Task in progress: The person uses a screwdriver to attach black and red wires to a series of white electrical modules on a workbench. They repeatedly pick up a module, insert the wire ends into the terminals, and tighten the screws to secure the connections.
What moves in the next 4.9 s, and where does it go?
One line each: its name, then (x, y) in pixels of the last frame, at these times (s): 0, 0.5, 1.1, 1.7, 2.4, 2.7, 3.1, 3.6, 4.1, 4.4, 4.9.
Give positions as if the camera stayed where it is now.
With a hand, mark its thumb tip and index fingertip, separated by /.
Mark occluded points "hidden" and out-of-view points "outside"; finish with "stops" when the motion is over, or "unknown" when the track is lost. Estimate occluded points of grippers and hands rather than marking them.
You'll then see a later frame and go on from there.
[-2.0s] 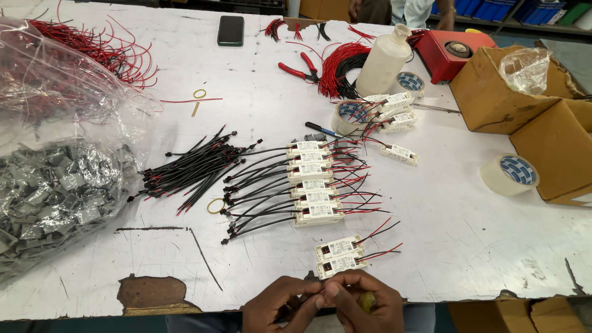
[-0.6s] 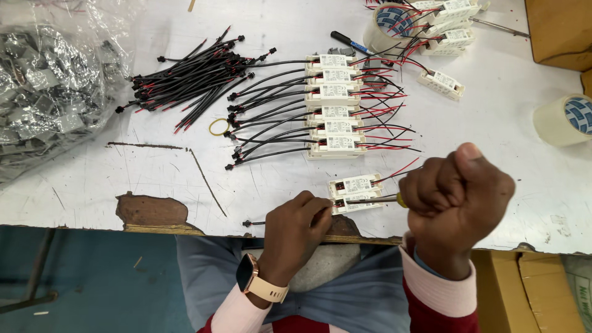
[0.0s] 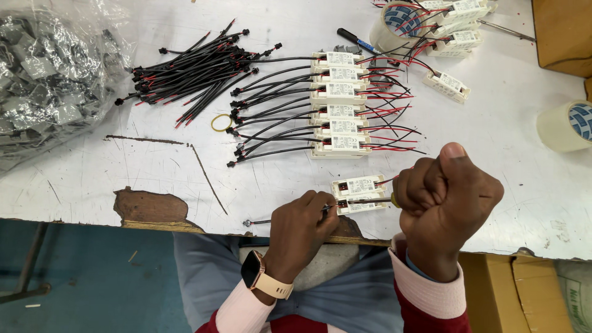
yellow-handled screwdriver: (393, 199) (383, 196) (372, 188) (376, 191) (400, 231) (412, 233) (431, 227) (432, 218) (454, 227) (386, 246) (410, 239)
white module with red and black leads: (361, 204) (361, 204) (361, 204) (361, 204) (351, 208) (375, 208) (396, 199) (397, 193) (414, 190) stops
black cable with connector: (262, 222) (262, 221) (265, 222) (266, 222) (254, 224) (308, 222) (334, 205) (332, 199) (345, 194) (355, 196) (355, 196)
black cable with connector: hidden hidden hidden hidden hidden hidden hidden (115, 98) (280, 189) (340, 222) (354, 213)
left hand: (335, 209)/(331, 205) (334, 209)/(329, 205) (335, 208)/(330, 208) (336, 207)/(335, 205) (325, 213)/(327, 206) (226, 118)/(226, 117) (188, 110)/(183, 112) (115, 108)/(96, 92) (135, 163)/(132, 152) (333, 228)/(339, 213) (350, 224)/(352, 212)
right hand: (457, 148)/(450, 201) (442, 142)/(434, 192) (443, 141)/(427, 194) (449, 149)/(430, 197) (368, 218)/(376, 206) (384, 220)/(387, 204) (404, 215)/(409, 201) (408, 208)/(412, 191) (425, 205)/(432, 190) (353, 223)/(346, 220) (393, 210)/(376, 209)

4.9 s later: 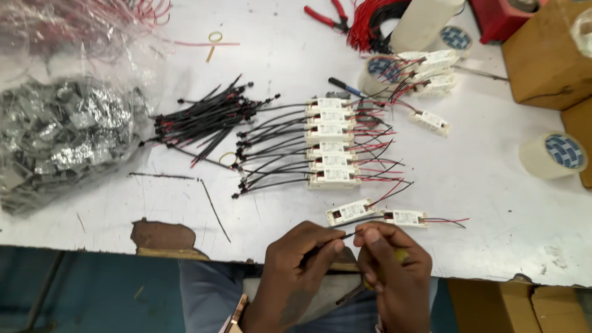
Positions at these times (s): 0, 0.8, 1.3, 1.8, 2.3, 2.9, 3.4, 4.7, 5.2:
yellow-handled screwdriver: (393, 260) (368, 276) (387, 206) (364, 207) (358, 197) (350, 189) (366, 197) (478, 278) hidden
white module with red and black leads: (405, 218) (405, 218) (405, 218) hidden hidden hidden hidden (430, 245) (351, 179)
white module with red and black leads: (351, 213) (351, 213) (351, 213) (351, 213) (351, 213) (351, 213) (351, 213) (330, 154) (331, 146)
black cable with connector: (356, 221) (356, 221) (356, 221) (356, 221) (356, 221) (356, 221) (356, 221) (361, 224) (282, 182)
black cable with connector: (340, 238) (307, 238) (313, 231) (312, 230) (313, 231) (318, 231) (268, 256) (245, 161) (273, 154)
left hand: (336, 247)/(338, 236) (328, 243)/(335, 245) (325, 227)/(325, 224) (322, 225)/(323, 224) (321, 222)/(322, 222) (323, 219)/(320, 225) (328, 220)/(325, 225) (316, 159)/(313, 144) (226, 162)/(231, 151)
right hand: (375, 234)/(362, 234) (367, 244)/(363, 256) (458, 155)/(447, 201) (400, 153)/(407, 199) (394, 144)/(400, 190) (388, 140)/(390, 184) (402, 140)/(402, 180) (440, 264)/(449, 243) (369, 189)/(368, 165)

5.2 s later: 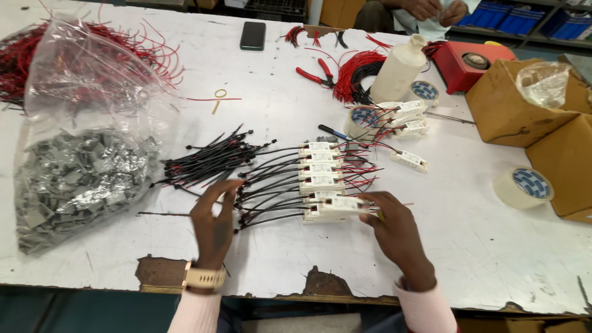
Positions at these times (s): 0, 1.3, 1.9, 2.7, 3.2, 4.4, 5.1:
yellow-handled screwdriver: hidden (439, 189) (483, 271) (479, 214) (438, 204) stops
white module with red and black leads: (344, 205) (330, 189) stops
black cable with connector: (282, 208) (280, 195) stops
white module with red and black leads: (410, 160) (428, 184) (444, 201) (443, 215) (439, 216) stops
bunch of white modules with leads: (406, 119) (406, 119) (406, 119) (406, 119) (403, 110) (442, 175) (442, 179)
left hand: (233, 190)/(238, 180) (223, 220)/(221, 198) (221, 209)/(212, 188) (227, 215)/(217, 192) (227, 214)/(219, 194) (220, 229)/(225, 209) (225, 208)/(217, 187)
right hand: (360, 215)/(359, 193) (431, 190)/(431, 183) (440, 212)/(441, 199) (449, 209)/(462, 202) (411, 102)/(417, 105) (443, 148)/(444, 149) (448, 151)/(443, 164)

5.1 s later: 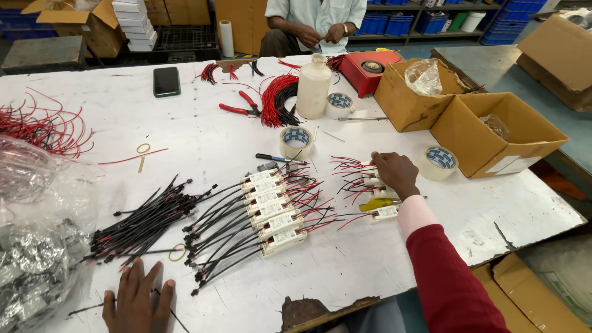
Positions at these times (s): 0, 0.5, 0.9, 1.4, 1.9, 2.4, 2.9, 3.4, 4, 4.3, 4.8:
white module with red and black leads: hidden hidden (384, 163) (332, 277) (315, 305) (312, 305) (312, 294) (307, 314) outside (293, 288) (289, 293)
black cable with connector: hidden hidden hidden hidden hidden hidden (101, 238) (179, 264) (172, 252) (200, 260) (281, 296)
left hand: (172, 284)/(156, 262) (169, 286)/(153, 265) (164, 284)/(150, 264) (169, 281)/(154, 260) (157, 288)/(149, 271) (141, 239)/(140, 232) (114, 232)/(109, 230) (198, 259)/(196, 253) (151, 259)/(154, 238) (187, 269)/(195, 253) (279, 309)/(279, 303)
right hand: (374, 154)/(374, 166) (369, 150)/(374, 162) (376, 171)/(380, 161) (331, 287)/(324, 272) (310, 317)/(299, 296) (307, 317)/(299, 294) (307, 310)/(299, 289) outside/(292, 323) outside/(305, 319) (299, 300)/(300, 278) (305, 294)/(303, 278)

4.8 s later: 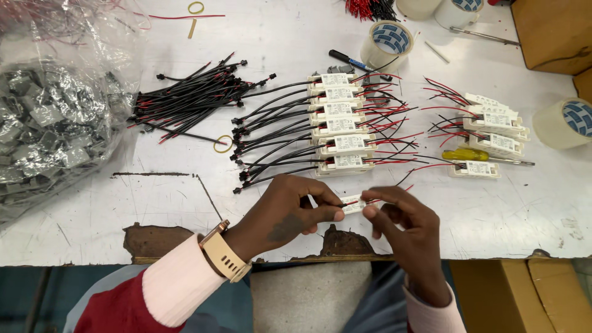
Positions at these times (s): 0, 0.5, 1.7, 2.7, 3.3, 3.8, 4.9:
yellow-handled screwdriver: (476, 156) (476, 156) (463, 155) (515, 164) (441, 189) (416, 197) (417, 186)
black cable with connector: (340, 205) (332, 200) (245, 217) (309, 207) (251, 225) (253, 223) (256, 220)
left hand: (341, 217)/(338, 212) (343, 208)/(334, 208) (325, 214)/(324, 208) (322, 210)/(320, 211) (323, 210)/(322, 210) (325, 212)/(322, 214) (329, 212)/(320, 214)
right hand: (365, 212)/(366, 195) (350, 202)/(342, 201) (466, 163)/(461, 144) (556, 173)/(534, 148) (513, 176)/(437, 207) (451, 177)/(428, 212) (451, 161)/(427, 199)

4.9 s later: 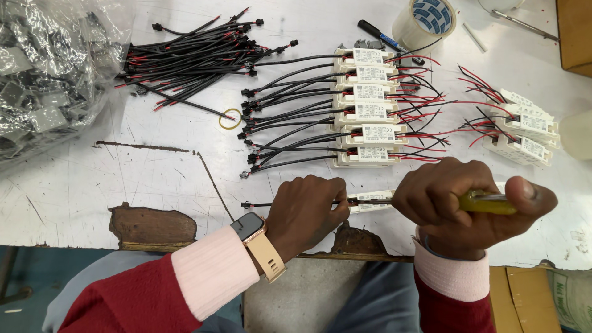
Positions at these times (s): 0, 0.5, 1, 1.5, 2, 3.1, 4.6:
yellow-handled screwdriver: (467, 201) (449, 187) (444, 185) (453, 180) (469, 241) (439, 234) (491, 207)
white module with red and black leads: (371, 201) (371, 201) (371, 201) (371, 201) (368, 197) (372, 150) (356, 145)
black cable with connector: (261, 205) (262, 206) (264, 206) (270, 201) (283, 175) (270, 162) (290, 156)
left hand: (344, 206)/(333, 207) (343, 206)/(333, 207) (345, 202)/(333, 208) (340, 207)/(335, 212) (340, 207)/(356, 189) (364, 165)/(368, 141) (188, 17)/(181, 16)
right hand: (521, 181)/(469, 213) (490, 156)/(458, 199) (485, 153)/(452, 198) (504, 145)/(457, 195) (519, 218)/(479, 251) (474, 211)/(433, 242) (474, 197)/(494, 181)

